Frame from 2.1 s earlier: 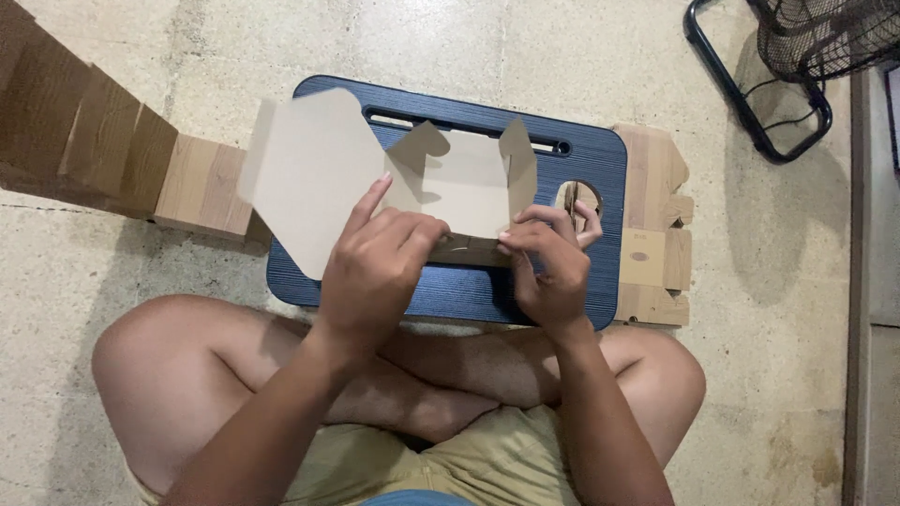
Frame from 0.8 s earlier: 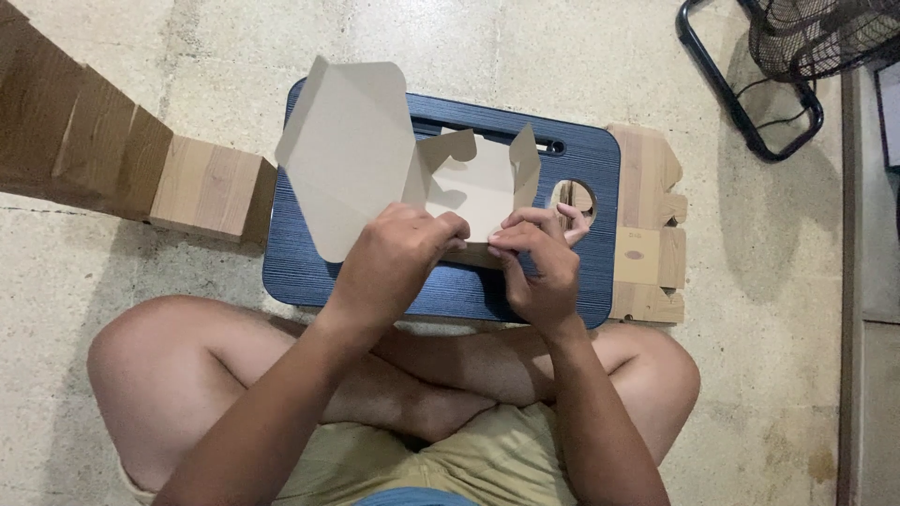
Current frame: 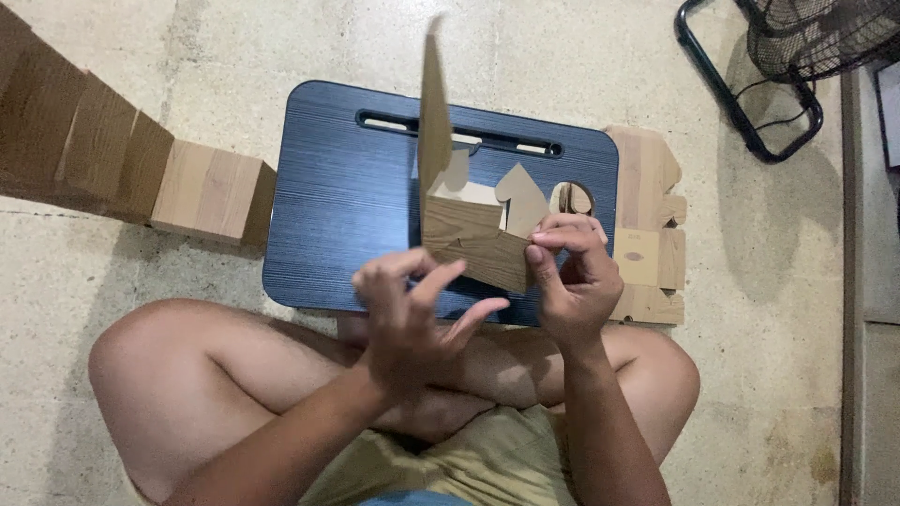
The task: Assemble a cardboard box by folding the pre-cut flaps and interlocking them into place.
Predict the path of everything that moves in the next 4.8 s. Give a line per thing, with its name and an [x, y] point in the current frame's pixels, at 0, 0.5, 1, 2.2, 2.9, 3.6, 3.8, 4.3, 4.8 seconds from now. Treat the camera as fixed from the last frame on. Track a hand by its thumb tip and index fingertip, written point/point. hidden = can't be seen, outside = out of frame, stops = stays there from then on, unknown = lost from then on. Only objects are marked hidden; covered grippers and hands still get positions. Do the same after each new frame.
wood-patterned cardboard box: [475, 225] [472, 227] [504, 249] [508, 254] [469, 264] [486, 239] [484, 243] [491, 250] [490, 254]
left hand: [500, 310]/[464, 265] [512, 295]/[441, 228] [502, 311]/[497, 266] [504, 312]/[502, 270] [394, 207]/[410, 198] [487, 336]/[428, 176] [478, 309]/[442, 181] [490, 309]/[452, 191] [495, 299]/[441, 203]
right hand: [533, 240]/[537, 242] [523, 271]/[529, 275] [551, 264]/[559, 261] [543, 281]/[545, 279] [497, 383]/[493, 265] [517, 271]/[521, 255] [516, 275]/[519, 254] [533, 247]/[527, 244] [537, 247]/[525, 228]

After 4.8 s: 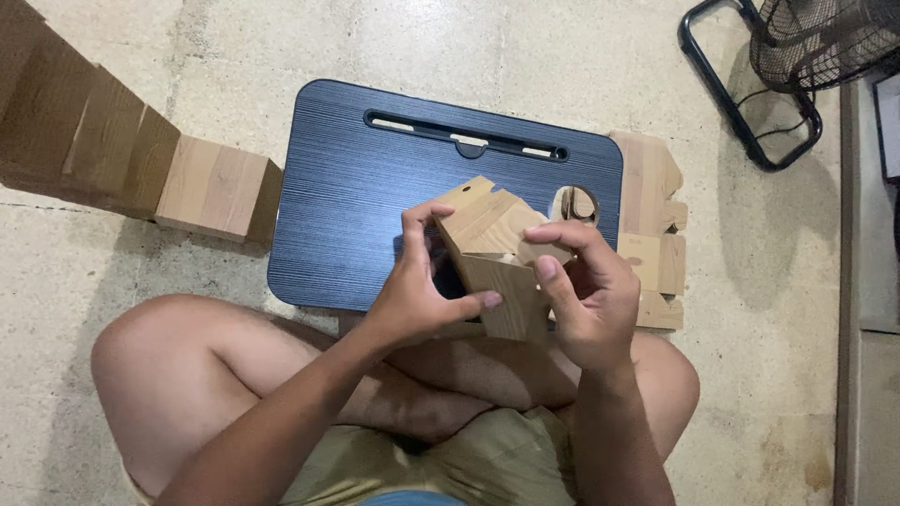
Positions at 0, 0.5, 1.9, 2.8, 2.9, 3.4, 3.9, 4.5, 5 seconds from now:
left hand: [502, 300]/[450, 204] [506, 308]/[442, 221] [489, 309]/[446, 218] [484, 311]/[443, 208] [481, 307]/[440, 204] [496, 289]/[456, 218] [502, 293]/[469, 222] [509, 291]/[480, 233] [503, 288]/[476, 245]
right hand: [547, 250]/[535, 231] [501, 297]/[527, 233] [537, 258]/[531, 253] [534, 272]/[543, 267] [523, 286]/[536, 278] [546, 256]/[567, 264] [518, 256]/[552, 238] [519, 255]/[546, 241] [501, 271]/[516, 258]

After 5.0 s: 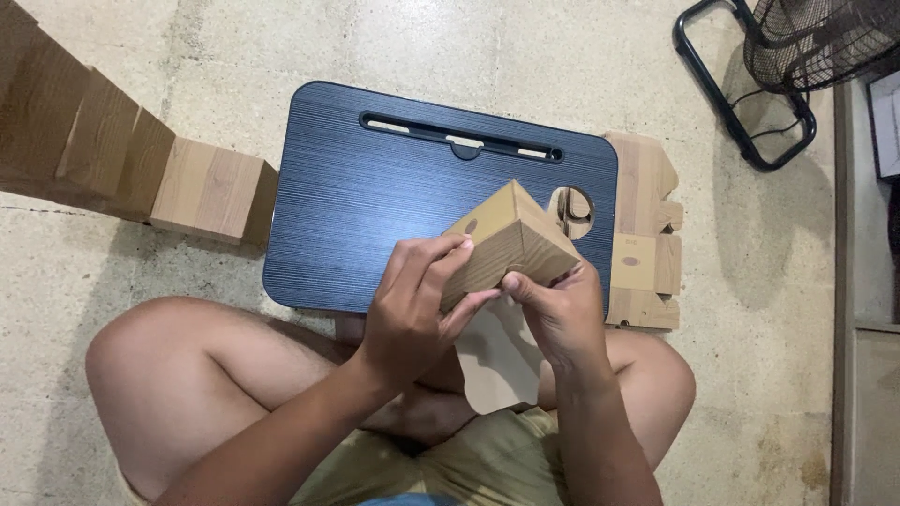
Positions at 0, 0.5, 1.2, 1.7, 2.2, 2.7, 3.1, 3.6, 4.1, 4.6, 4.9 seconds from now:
wood-patterned cardboard box: [506, 256] [498, 260] [474, 270] [469, 285] [466, 292] [476, 278] [462, 306] [473, 241] [465, 264] [463, 264] [463, 240]
left hand: [498, 287]/[470, 245] [498, 287]/[466, 243] [478, 285]/[455, 228] [472, 303]/[459, 250] [462, 330]/[463, 229] [446, 265]/[435, 230] [455, 311]/[467, 223] [441, 275]/[445, 254] [438, 259]/[455, 225] [442, 263]/[451, 241] [443, 255]/[451, 243]
right hand: [497, 271]/[511, 258] [509, 273]/[516, 272] [514, 319]/[555, 275] [490, 337]/[494, 326] [500, 273]/[506, 275] [469, 309]/[480, 284] [472, 327]/[486, 315] [492, 246]/[485, 259] [461, 318]/[487, 261] [465, 316]/[489, 285] [465, 273]/[484, 261]

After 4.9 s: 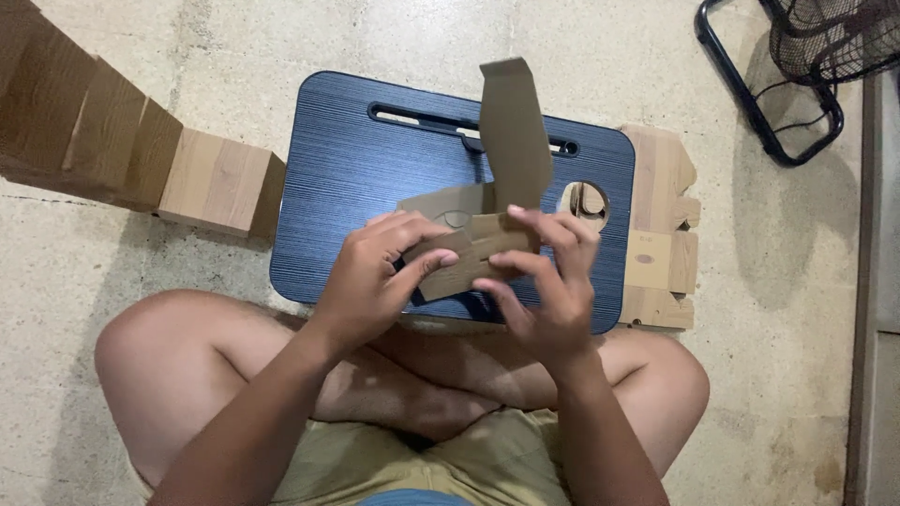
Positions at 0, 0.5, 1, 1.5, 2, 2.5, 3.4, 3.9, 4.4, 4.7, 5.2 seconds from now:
wood-patterned cardboard box: [471, 239] [478, 247] [471, 262] [482, 260] [484, 252] [485, 251] [474, 241] [457, 211] [473, 219] [477, 219] [487, 228]
left hand: [450, 254]/[459, 242] [460, 256]/[469, 246] [469, 258]/[484, 243] [471, 301]/[482, 269] [445, 262]/[460, 230] [461, 263]/[474, 245] [465, 261]/[464, 227] [454, 250]/[385, 148] [481, 277]/[399, 151] [483, 294]/[401, 152] [489, 321]/[417, 161]
right hand: [473, 273]/[493, 261] [484, 267]/[497, 280] [467, 277]/[480, 287] [524, 270]/[505, 243] [577, 244]/[574, 247] [503, 252]/[519, 233] [471, 286]/[491, 236] [536, 280]/[627, 263] [511, 264]/[502, 258] [520, 257]/[531, 251] [496, 288]/[525, 273]

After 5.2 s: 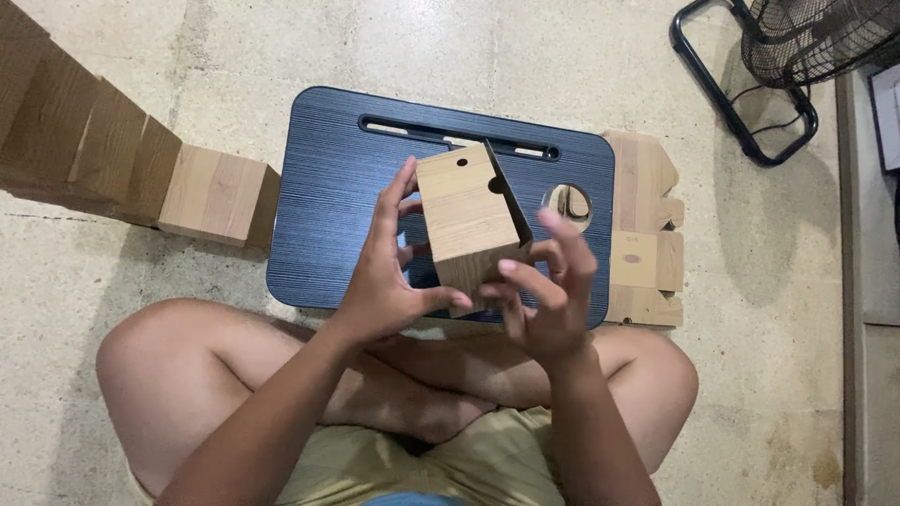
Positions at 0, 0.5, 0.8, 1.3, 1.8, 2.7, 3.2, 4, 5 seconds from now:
wood-patterned cardboard box: [471, 225] [447, 263] [484, 242] [450, 230] [459, 251] [472, 261] [473, 268] [478, 273] [475, 276]
left hand: [475, 313]/[403, 165] [389, 206]/[446, 216] [476, 350]/[433, 182] [440, 254]/[398, 161] [450, 248]/[414, 165] [445, 299]/[457, 205] [464, 320]/[491, 254] [467, 334]/[482, 262] [469, 344]/[481, 265]
right hand: [481, 281]/[507, 265] [469, 348]/[501, 240] [520, 269]/[517, 210] [477, 328]/[507, 253] [478, 301]/[490, 235] [473, 286]/[485, 229] [499, 285]/[504, 255] [501, 292]/[502, 279] [497, 292]/[492, 285]

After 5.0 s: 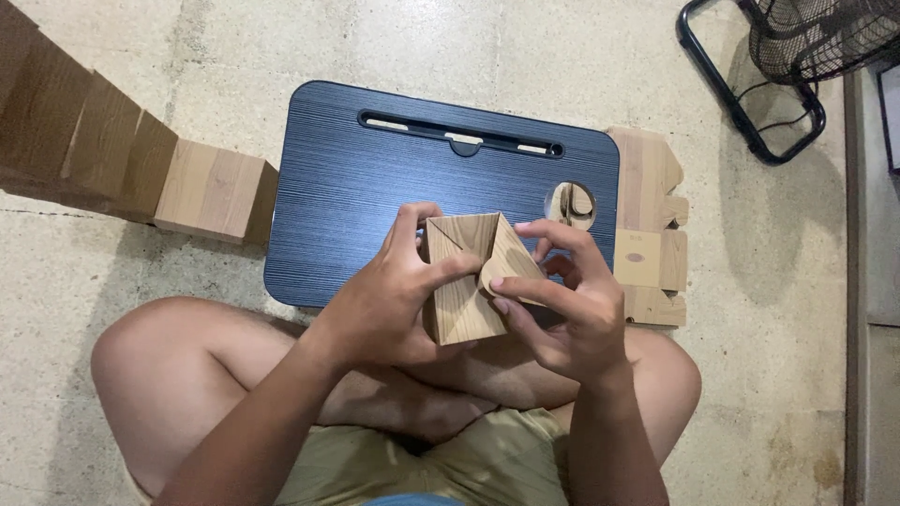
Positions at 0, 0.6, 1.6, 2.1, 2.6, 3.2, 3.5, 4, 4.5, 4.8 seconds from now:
wood-patterned cardboard box: [478, 277] [482, 272] [448, 273] [495, 255] [488, 249] [472, 235] [460, 272] [167, 145] [198, 164] [197, 172]
left hand: [471, 345]/[484, 266] [482, 343]/[481, 255] [404, 206]/[463, 230] [483, 299]/[452, 168] [474, 311]/[453, 181] [450, 317]/[408, 187] [448, 341]/[463, 236] [242, 185]/[101, 107] [261, 187]/[161, 142] [259, 183]/[161, 152]
right hand: [500, 293]/[495, 286] [507, 285]/[497, 278] [478, 345]/[488, 239] [552, 279]/[528, 188] [548, 276]/[546, 176] [496, 303]/[523, 203] [466, 325]/[490, 237] [457, 308]/[469, 217] [444, 312]/[451, 226] [447, 310]/[452, 227]

